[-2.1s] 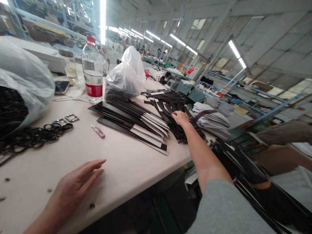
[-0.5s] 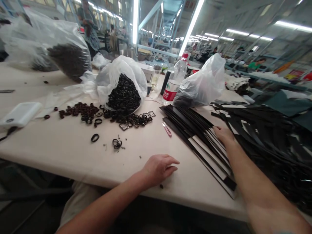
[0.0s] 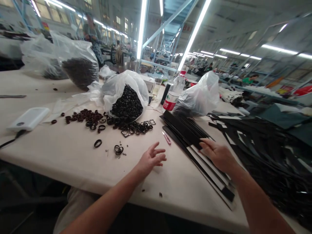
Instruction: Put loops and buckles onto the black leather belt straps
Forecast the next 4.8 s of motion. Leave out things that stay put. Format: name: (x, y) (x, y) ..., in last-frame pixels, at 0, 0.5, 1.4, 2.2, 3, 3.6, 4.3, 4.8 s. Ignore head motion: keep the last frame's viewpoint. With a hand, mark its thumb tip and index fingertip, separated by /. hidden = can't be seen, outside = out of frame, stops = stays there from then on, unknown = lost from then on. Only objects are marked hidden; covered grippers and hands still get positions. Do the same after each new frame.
black leather belt strap: (201, 141) (189, 160) (190, 166) (188, 164) (193, 165) (198, 167) hidden hidden
left hand: (165, 153)/(160, 143) (154, 147)/(152, 141) (156, 152)/(153, 155) (153, 147)/(152, 147) (157, 155)/(158, 153) (164, 160)/(160, 167) (157, 130)/(157, 127) (146, 139)/(148, 135)
right hand: (201, 144)/(197, 143) (190, 152)/(186, 150) (161, 152)/(162, 154) (154, 154)/(155, 148) (158, 155)/(160, 157) (164, 145)/(165, 147) unknown

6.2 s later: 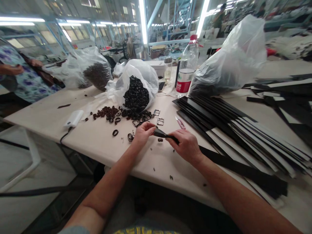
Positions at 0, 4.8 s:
black leather belt strap: (211, 155) (171, 134)
left hand: (157, 127)/(153, 127) (163, 132)/(162, 124)

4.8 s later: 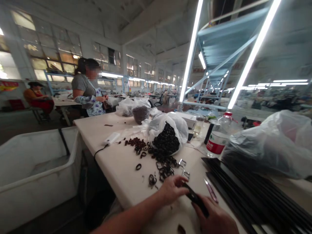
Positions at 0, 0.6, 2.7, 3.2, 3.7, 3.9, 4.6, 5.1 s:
black leather belt strap: (199, 201) outside hidden hidden (211, 198) outside outside outside
square metal buckle: (186, 175) (186, 175) hidden hidden (190, 181) (185, 182) stops
black belt loop: (181, 229) (180, 231) hidden hidden hidden hidden hidden (188, 201)
left hand: (189, 193)/(188, 182) (181, 230)/(184, 221) (191, 183)/(186, 176) (188, 181)/(190, 176) (186, 179)/(192, 176) (181, 183)/(186, 180) (188, 175)/(183, 175) (184, 173)/(177, 171)

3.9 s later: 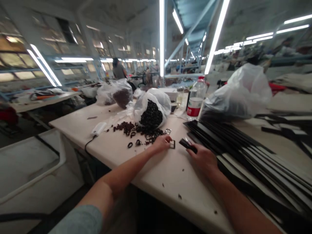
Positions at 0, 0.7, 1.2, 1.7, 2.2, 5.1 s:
black leather belt strap: (222, 169) (242, 187) (227, 182) (232, 185) (233, 183) (177, 147)
square metal buckle: (172, 144) (169, 142) (168, 143) (173, 147) (181, 152) hidden
left hand: (169, 146)/(173, 142) (172, 137)/(168, 139) (168, 137)/(163, 138) (172, 141)/(168, 143) (180, 150)/(177, 152) (181, 149)/(181, 149)
right hand: (189, 149)/(191, 145) (187, 149)/(189, 145) (176, 160)/(177, 155) (178, 157)/(180, 154) (180, 153)/(183, 151) unknown

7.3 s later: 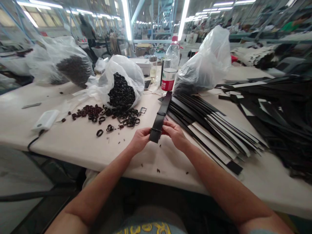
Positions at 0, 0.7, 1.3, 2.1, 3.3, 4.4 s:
black belt loop: (161, 114) (161, 116) (156, 115) (163, 109) (157, 117) (158, 121)
left hand: (159, 135)/(159, 135) (161, 135)/(159, 136) (161, 134)/(161, 135) (151, 129)/(151, 129) (156, 128)/(154, 123) (155, 131)/(155, 128)
right hand: (161, 128)/(158, 128) (155, 134)/(151, 126) (159, 133)/(151, 128) (163, 124)/(157, 126) (155, 130)/(156, 136) (154, 134)/(152, 135)

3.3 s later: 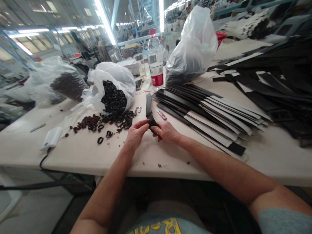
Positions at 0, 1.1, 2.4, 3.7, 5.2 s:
black leather belt strap: (149, 111) (151, 114) (141, 121) (138, 120) (162, 97)
left hand: (149, 125)/(148, 121) (149, 128)/(149, 126) (143, 121)/(147, 120) (148, 125)/(152, 122) (155, 131)/(156, 131)
right hand: (149, 127)/(153, 132) (148, 131)/(148, 133) (150, 130)/(152, 135) (149, 130)/(151, 133) (165, 113)/(166, 113)

